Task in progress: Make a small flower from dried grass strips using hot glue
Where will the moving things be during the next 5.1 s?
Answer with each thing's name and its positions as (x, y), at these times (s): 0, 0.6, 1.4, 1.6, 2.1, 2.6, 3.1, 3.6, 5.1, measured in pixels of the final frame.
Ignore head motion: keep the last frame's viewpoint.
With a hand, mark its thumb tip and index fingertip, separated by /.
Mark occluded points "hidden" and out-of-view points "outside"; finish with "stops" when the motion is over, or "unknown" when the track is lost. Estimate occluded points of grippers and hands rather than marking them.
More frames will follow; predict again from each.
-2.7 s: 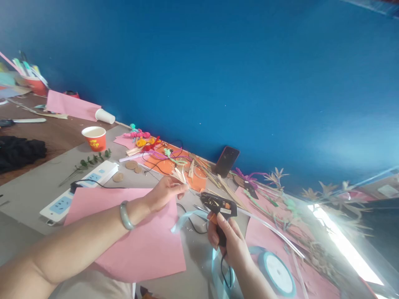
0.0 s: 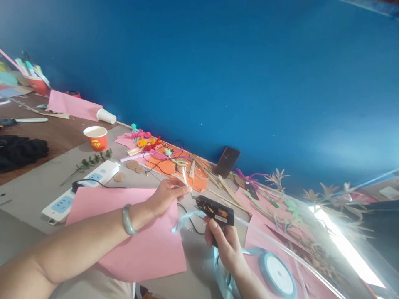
black hot glue gun: (216, 213) (212, 217) (216, 213) (215, 212) (213, 214) (212, 214) (217, 209) (214, 211) (228, 199)
left hand: (191, 188)/(185, 193) (191, 189)/(184, 194) (192, 189)/(184, 193) (193, 190)/(185, 194) (192, 190)/(184, 194) (191, 187)/(182, 194) (191, 186)/(184, 194) (194, 190)/(186, 198) (188, 180)/(181, 189)
right hand: (211, 219)/(204, 224) (205, 222)/(203, 229) (212, 217)/(204, 226) (210, 217)/(203, 228) (209, 218)/(202, 228) (207, 219)/(203, 238) (215, 214)/(205, 224) (212, 216)/(203, 225) (225, 203)/(225, 221)

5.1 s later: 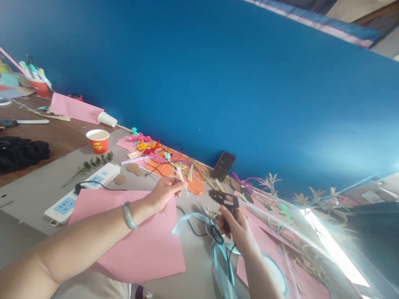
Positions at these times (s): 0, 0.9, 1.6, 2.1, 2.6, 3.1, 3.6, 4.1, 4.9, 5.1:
black hot glue gun: (225, 201) (246, 219) stops
small dried grass flower: (181, 175) (188, 185) (190, 191) (195, 193) (194, 195) (198, 196) (193, 195) (192, 197) (194, 198) (197, 199)
left hand: (188, 183)/(181, 192) (190, 198)/(190, 202) (195, 206)/(188, 206) (194, 206)/(193, 210) (196, 206)/(189, 207) (195, 204)/(197, 208) (195, 205)/(188, 206) (196, 205)/(190, 206) (196, 209)/(189, 209) (197, 211)/(195, 211)
right hand: (222, 205)/(222, 223) (196, 206)/(190, 218) (190, 210)/(191, 216) (193, 210)/(196, 217) (189, 210)/(191, 219) (191, 208)/(191, 219) (186, 210)/(188, 219) (188, 210)/(188, 218) (192, 211)/(193, 222) (189, 212)/(188, 223)

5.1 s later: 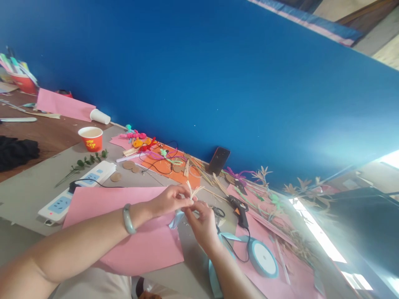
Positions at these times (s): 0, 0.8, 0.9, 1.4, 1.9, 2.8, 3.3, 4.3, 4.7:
small dried grass flower: (193, 192) (191, 186) (188, 191) (194, 185) (189, 185) (188, 180) (192, 183) (187, 176) (187, 176)
left hand: (194, 203)/(192, 204) (193, 198)/(191, 200) (193, 198)/(188, 199) (193, 197)/(191, 202) (193, 199)/(188, 200) (192, 194)/(187, 198) (194, 198)/(188, 201) (189, 188)/(186, 190) (189, 188)/(186, 190)
right hand: (186, 205)/(186, 215) (188, 201)/(183, 213) (189, 202)/(183, 210) (190, 199)/(182, 210) (180, 210)/(186, 213) (190, 202)/(188, 208) (188, 203)/(190, 211) (191, 200)/(192, 210) (200, 194)/(195, 213)

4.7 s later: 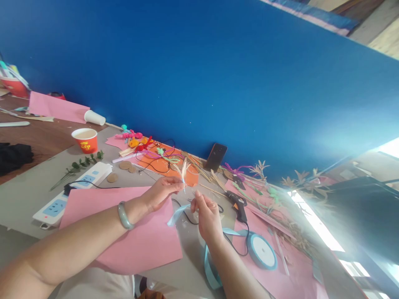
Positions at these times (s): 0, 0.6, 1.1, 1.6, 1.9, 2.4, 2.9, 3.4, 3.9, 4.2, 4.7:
small dried grass flower: (183, 174) (183, 173) (185, 175) (185, 176) (184, 175) (193, 188) (270, 180) (213, 200) (202, 199) (203, 203) (197, 198)
left hand: (185, 185)/(182, 188) (186, 185)/(182, 188) (187, 189)/(182, 192) (188, 191)/(183, 196) (185, 188)/(181, 191) (191, 198)/(187, 198) (184, 199)/(187, 196) (187, 211)/(198, 201) (189, 212)/(201, 201) (189, 216)/(203, 200) (192, 219)/(200, 195)
right hand: (196, 191)/(193, 209) (188, 197)/(193, 209) (185, 199)/(184, 206) (186, 198)/(183, 210) (184, 199)/(184, 200) (186, 196)/(188, 196) (254, 186)/(251, 190) (213, 203)/(214, 206) (198, 203)/(198, 208) (195, 205)/(196, 207) (194, 206)/(196, 209)

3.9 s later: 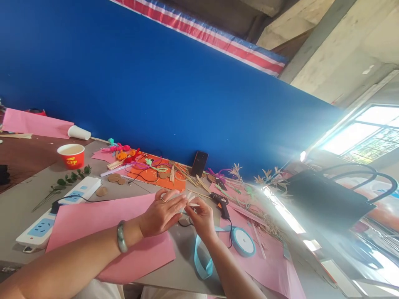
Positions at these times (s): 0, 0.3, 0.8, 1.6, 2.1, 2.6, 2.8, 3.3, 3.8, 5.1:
small dried grass flower: (189, 200) (190, 204) (185, 201) (185, 200) (203, 194) (238, 191) (250, 190) hidden hidden hidden
left hand: (178, 214)/(188, 201) (178, 216)/(189, 199) (181, 219)/(187, 196) (182, 224)/(187, 195) (180, 217)/(184, 195) (175, 210)/(184, 203) (174, 209)/(183, 204) (174, 207)/(183, 204) (171, 199)/(175, 200) (166, 185)/(165, 189)
right hand: (186, 204)/(186, 209) (184, 206)/(184, 208) (183, 207)/(184, 210) (183, 208)/(185, 212) (201, 199)/(202, 202) unknown

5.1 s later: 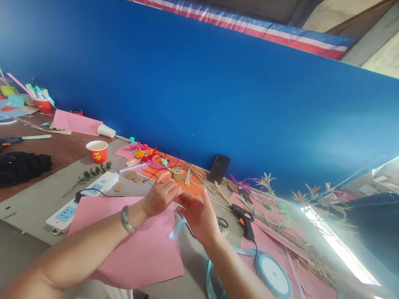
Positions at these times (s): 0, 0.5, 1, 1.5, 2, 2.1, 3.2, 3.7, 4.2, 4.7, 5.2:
left hand: (178, 190)/(178, 195) (174, 179)/(171, 183) (182, 189)/(182, 193) (175, 178)/(171, 185) (169, 173)/(170, 187) (169, 174)/(170, 187) (182, 193)/(184, 195) (187, 199)/(180, 201) (187, 197)/(183, 203) (187, 197)/(182, 204) (187, 196)/(180, 201)
right hand: (203, 185)/(179, 190) (207, 185)/(182, 186) (199, 188)/(177, 192) (206, 185)/(193, 179) (200, 188)/(205, 177) (201, 188)/(204, 179) (193, 195)/(194, 196) (185, 199)/(186, 202) (190, 197)/(188, 203) (190, 198)/(190, 206) (189, 197)/(188, 198)

